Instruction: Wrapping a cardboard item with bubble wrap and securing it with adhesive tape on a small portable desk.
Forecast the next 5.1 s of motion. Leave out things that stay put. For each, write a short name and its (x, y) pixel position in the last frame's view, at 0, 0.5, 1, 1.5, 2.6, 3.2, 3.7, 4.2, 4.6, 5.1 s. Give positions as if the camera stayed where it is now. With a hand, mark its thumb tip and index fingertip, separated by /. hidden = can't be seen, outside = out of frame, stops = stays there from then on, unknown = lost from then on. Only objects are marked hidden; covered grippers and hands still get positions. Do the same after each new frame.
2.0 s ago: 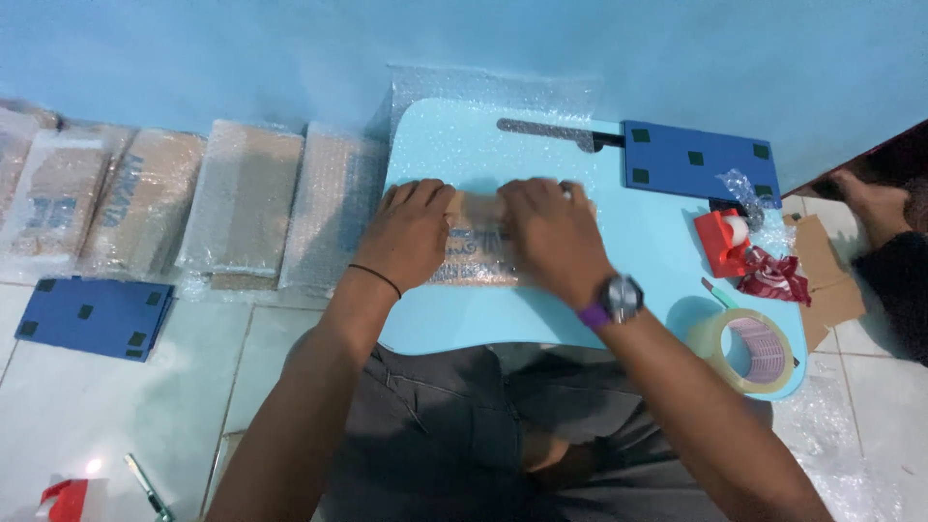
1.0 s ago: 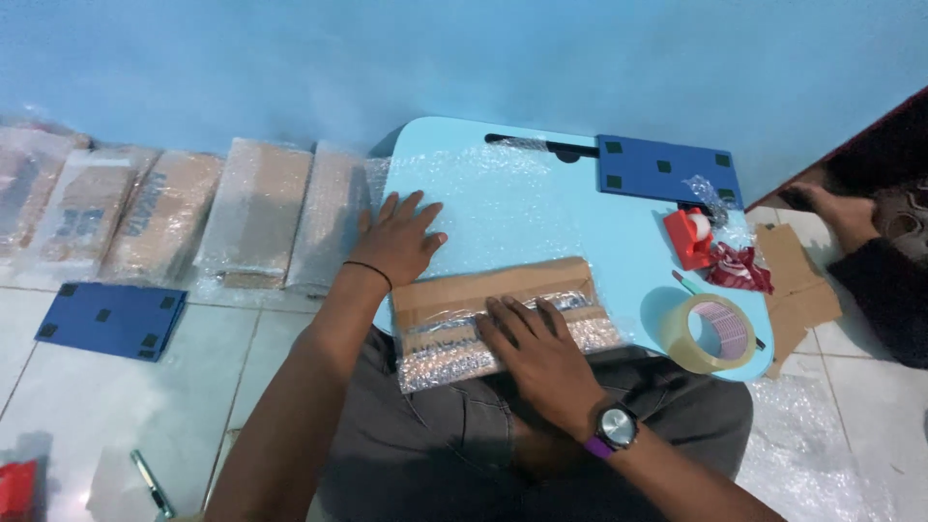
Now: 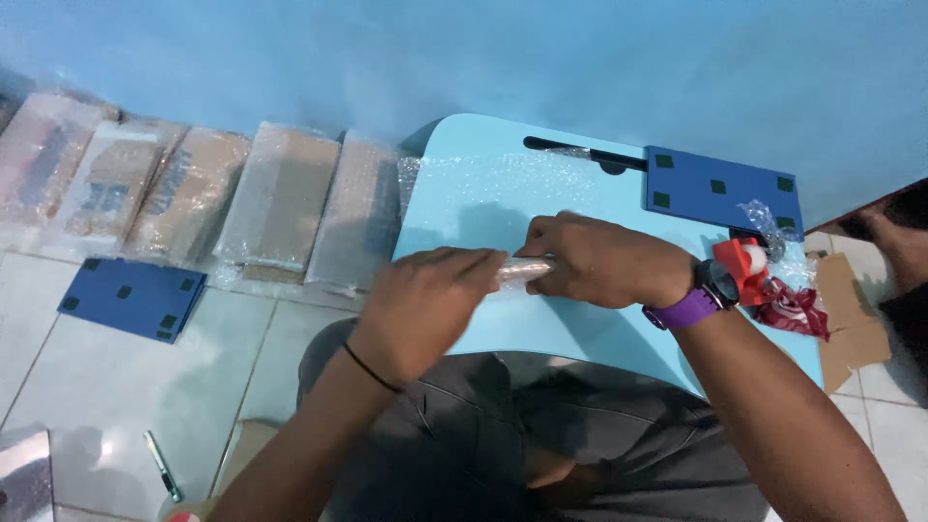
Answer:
flat cardboard package in bubble wrap: (508, 271) (512, 260) (512, 267) (504, 271) (496, 288) (501, 292) (501, 298) (504, 306) (501, 325) (502, 334)
left hand: (492, 290)/(504, 256) (450, 273)/(452, 243) (421, 267)/(422, 245) (413, 233)/(411, 235) (469, 214)/(488, 198) (466, 222)/(490, 204) (478, 233)/(489, 194) (455, 373)/(479, 321) (446, 359)/(467, 305) (422, 264)/(434, 245)
right hand: (536, 280)/(526, 277) (595, 270)/(579, 245) (628, 233)/(615, 227) (586, 188)/(593, 229) (462, 273)/(473, 233) (462, 275)/(472, 247) (466, 280)/(474, 262) (493, 302)/(492, 262) (529, 377)/(509, 312) (521, 393)/(519, 317)

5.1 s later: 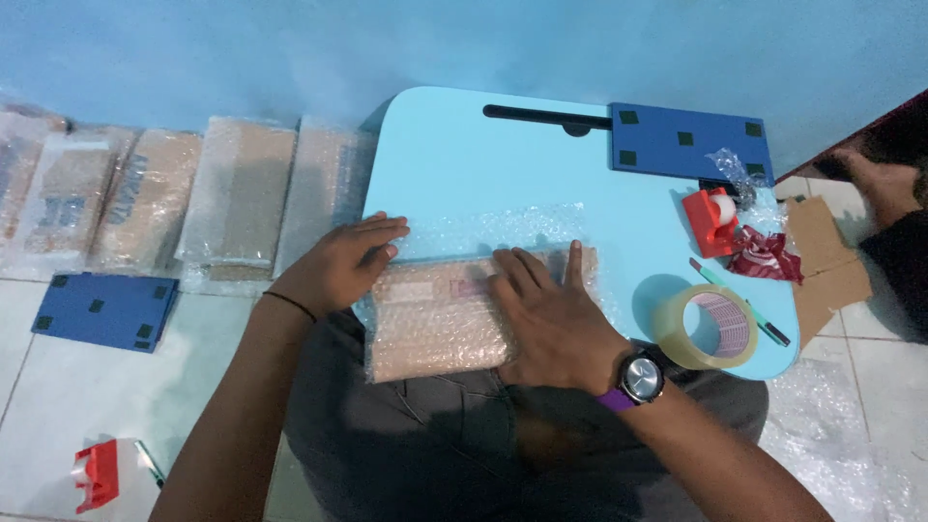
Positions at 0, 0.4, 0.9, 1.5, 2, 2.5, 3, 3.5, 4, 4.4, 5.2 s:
flat cardboard package in bubble wrap: (481, 310) (475, 310) (472, 256) (485, 210) (487, 257) (501, 320) (491, 263) (507, 295) (516, 291) (516, 293) (527, 300)
left hand: (392, 248)/(404, 226) (393, 247)/(404, 220) (420, 276)/(441, 234) (461, 254)/(464, 202) (466, 344)/(467, 263) (449, 338)/(473, 296) (435, 243)/(441, 202) (472, 323)/(482, 268) (504, 334)/(495, 240) (503, 336)/(498, 249) (514, 345)/(501, 249)
right hand: (506, 368)/(498, 291) (504, 371)/(491, 286) (490, 262)/(503, 236) (497, 178)/(494, 162) (458, 332)/(469, 264) (547, 325)/(511, 302) (519, 221)/(517, 201) (524, 276)/(538, 261) (528, 287)/(529, 249) (515, 316)/(533, 270) (553, 397)/(578, 346)

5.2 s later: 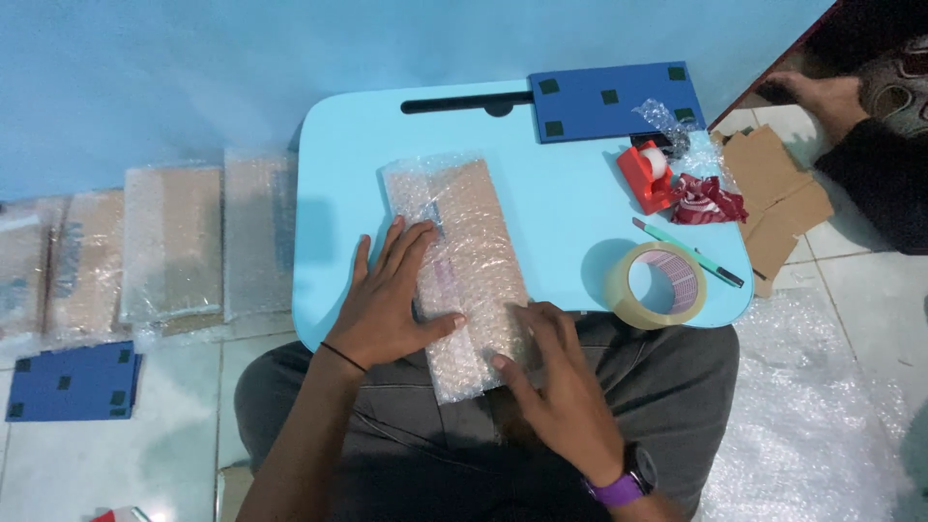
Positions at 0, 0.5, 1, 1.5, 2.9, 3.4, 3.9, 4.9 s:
flat cardboard package in bubble wrap: (461, 276) (467, 282) (470, 267) (459, 253) (463, 239) stops
red tape dispenser: (647, 175) (647, 175) (647, 175) (647, 175) (450, 234) (457, 227) (458, 229) (463, 221)
left hand: (461, 321)/(431, 232) (458, 320)/(432, 233) (462, 312)/(436, 223) (464, 302)/(441, 214) (460, 281)/(424, 194) (447, 253)/(445, 196) (448, 252)/(448, 198) (447, 242)/(443, 199)
right hand: (499, 362)/(516, 309) (538, 390)/(547, 341) (548, 375)/(548, 335) (608, 361)/(618, 322) (460, 251)/(441, 219) (468, 245)/(443, 196) (445, 184)/(467, 211) (485, 233)/(469, 198)

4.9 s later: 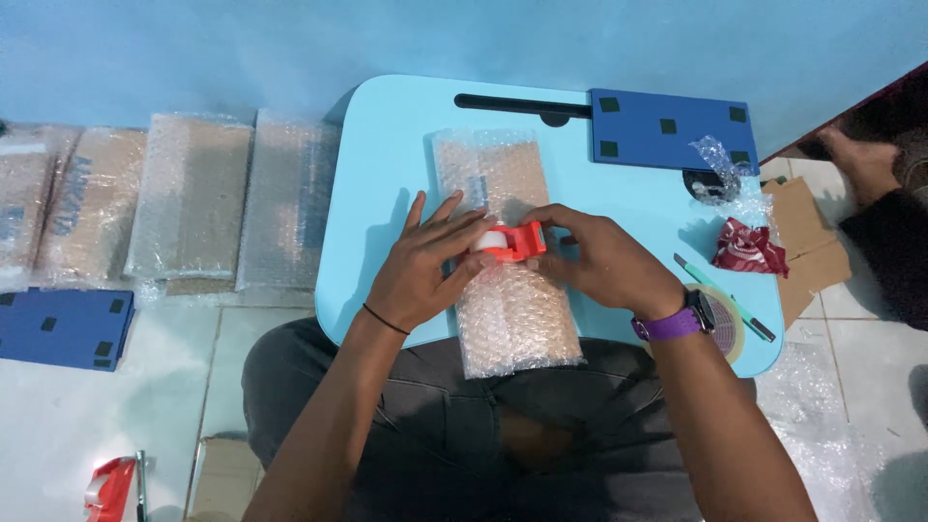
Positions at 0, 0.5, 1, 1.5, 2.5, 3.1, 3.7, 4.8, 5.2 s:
right hand: (538, 265)/(525, 222) (502, 244)/(507, 250) (562, 221)/(567, 245) (550, 240)/(555, 257) (493, 176)/(490, 185) (489, 177)/(496, 188) (493, 177)/(509, 191) (535, 197)/(524, 201) (518, 235)/(523, 246)

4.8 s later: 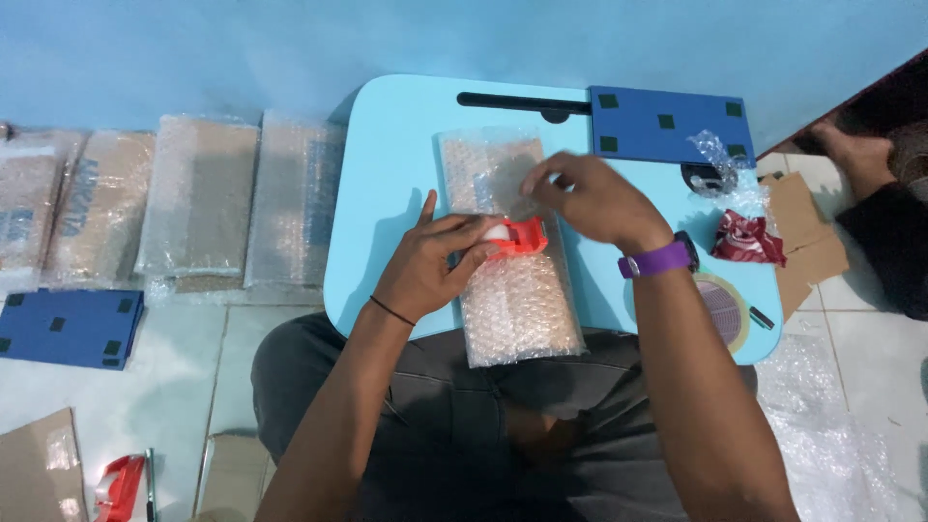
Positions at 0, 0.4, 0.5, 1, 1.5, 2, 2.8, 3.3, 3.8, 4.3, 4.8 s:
red tape dispenser: (513, 236) (512, 242) (511, 242) (515, 241) (515, 239) (384, 221) (383, 237) (378, 244) stops
left hand: (489, 249)/(498, 216) (490, 255)/(499, 221) (491, 255)/(500, 217) (489, 251)/(500, 217) (489, 243)/(502, 215) (368, 239)/(364, 199) (376, 250)/(347, 206) (483, 305)/(435, 240) (534, 321)/(482, 254) (534, 321)/(493, 258) (555, 329)/(492, 256)
right hand: (538, 191)/(526, 195) (522, 228)/(527, 239) (529, 227)/(531, 240) (556, 223)/(558, 244) (556, 224)/(556, 240) (559, 213)/(552, 237) (501, 248)/(510, 261) (494, 245)/(528, 239) (500, 243)/(522, 237) (537, 239)/(550, 252) (544, 235)/(553, 244)

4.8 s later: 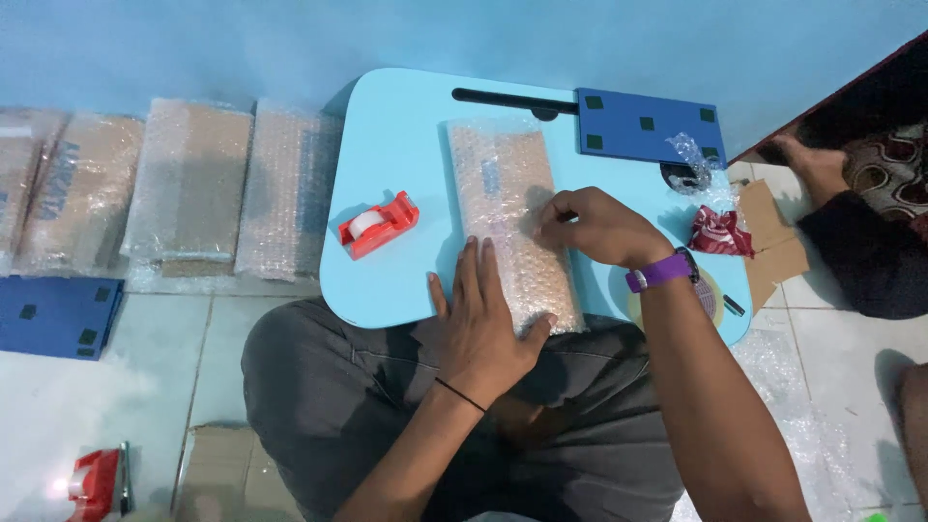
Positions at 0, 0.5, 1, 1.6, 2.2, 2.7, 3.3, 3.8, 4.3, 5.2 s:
red tape dispenser: (378, 225) (378, 225) (378, 225) (378, 225) (378, 225) (378, 225) (373, 241) (494, 395) (539, 465) (529, 476)
left hand: (547, 317)/(489, 245) (549, 315)/(487, 243) (545, 318)/(496, 245) (541, 316)/(492, 237) (546, 323)/(492, 246) (516, 390)/(486, 315) (386, 272)/(336, 212) (472, 425)/(477, 371) (507, 502)/(535, 447) (509, 520)/(541, 479)
right hand: (539, 227)/(546, 237) (523, 240)/(528, 248) (527, 245)/(540, 250) (531, 246)/(542, 250) (529, 249)/(545, 249) (531, 274)/(529, 241) (561, 250)/(543, 220) (587, 421)/(578, 383) (543, 496)/(541, 456) (573, 489)/(588, 501)

